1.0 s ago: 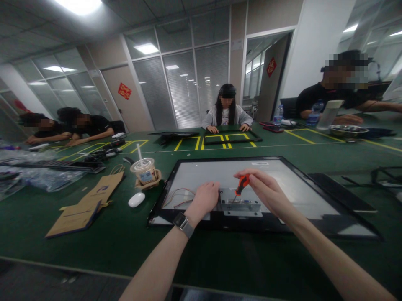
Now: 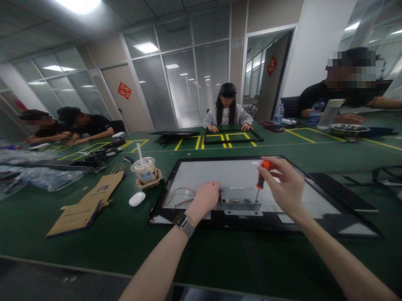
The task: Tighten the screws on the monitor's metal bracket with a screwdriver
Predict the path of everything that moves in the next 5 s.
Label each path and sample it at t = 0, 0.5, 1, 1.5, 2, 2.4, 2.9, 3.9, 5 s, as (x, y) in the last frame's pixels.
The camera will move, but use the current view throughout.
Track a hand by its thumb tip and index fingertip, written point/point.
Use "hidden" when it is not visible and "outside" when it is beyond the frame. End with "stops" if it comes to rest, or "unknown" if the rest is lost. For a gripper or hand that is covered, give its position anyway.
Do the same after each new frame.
left hand: (216, 190)/(218, 189) (216, 189)/(218, 189) (216, 189)/(218, 189) (216, 190)/(218, 189) (216, 190)/(217, 189) (217, 192)/(218, 189) (211, 191)/(212, 189) (212, 191)/(214, 188) (212, 196)/(214, 197)
right hand: (259, 167)/(260, 159) (254, 171)/(255, 165) (253, 173)/(254, 167) (256, 172)/(257, 166) (261, 169)/(254, 170) (260, 166)/(250, 165) (256, 167)/(251, 164) (257, 166)/(255, 166) (257, 167)/(255, 166)

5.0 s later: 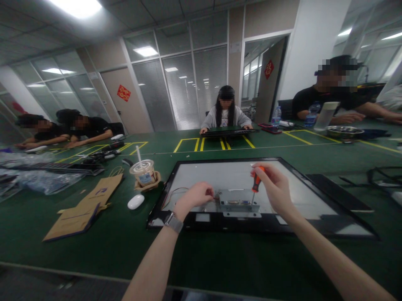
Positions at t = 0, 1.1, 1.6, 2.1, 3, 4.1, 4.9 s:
left hand: (211, 198)/(213, 199) (204, 189)/(207, 185) stops

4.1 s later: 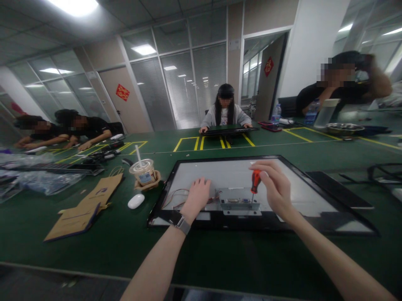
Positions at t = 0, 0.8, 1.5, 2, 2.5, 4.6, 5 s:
orange and black screwdriver: (254, 186) (255, 185) (259, 184) (262, 185) (269, 173) (270, 188) (270, 188)
black smartphone: (337, 190) (337, 190) (337, 190) (337, 190) (337, 190) (233, 196) (235, 205)
left hand: (204, 191)/(209, 185) (204, 189)/(208, 184) (204, 190)/(209, 184) (204, 190)/(208, 183) (204, 189)/(209, 183) (213, 164)/(240, 170) (209, 168)/(244, 176)
right hand: (260, 172)/(250, 171) (257, 174)/(249, 170) (266, 175)/(256, 165) (264, 179)/(258, 168) (268, 169)/(274, 148) (234, 186)/(226, 187) (240, 217)/(225, 201)

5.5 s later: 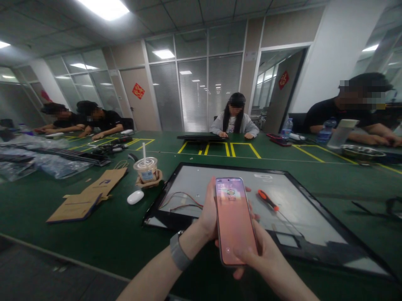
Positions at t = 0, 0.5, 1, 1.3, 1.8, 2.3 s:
left hand: (215, 176)/(250, 191) (218, 177)/(254, 193) (220, 178)/(256, 196) stops
right hand: (231, 242)/(226, 212) (246, 232)/(231, 216) (249, 260)/(227, 230) (242, 264)/(225, 229) (233, 248)/(225, 223) (234, 249)/(226, 223)

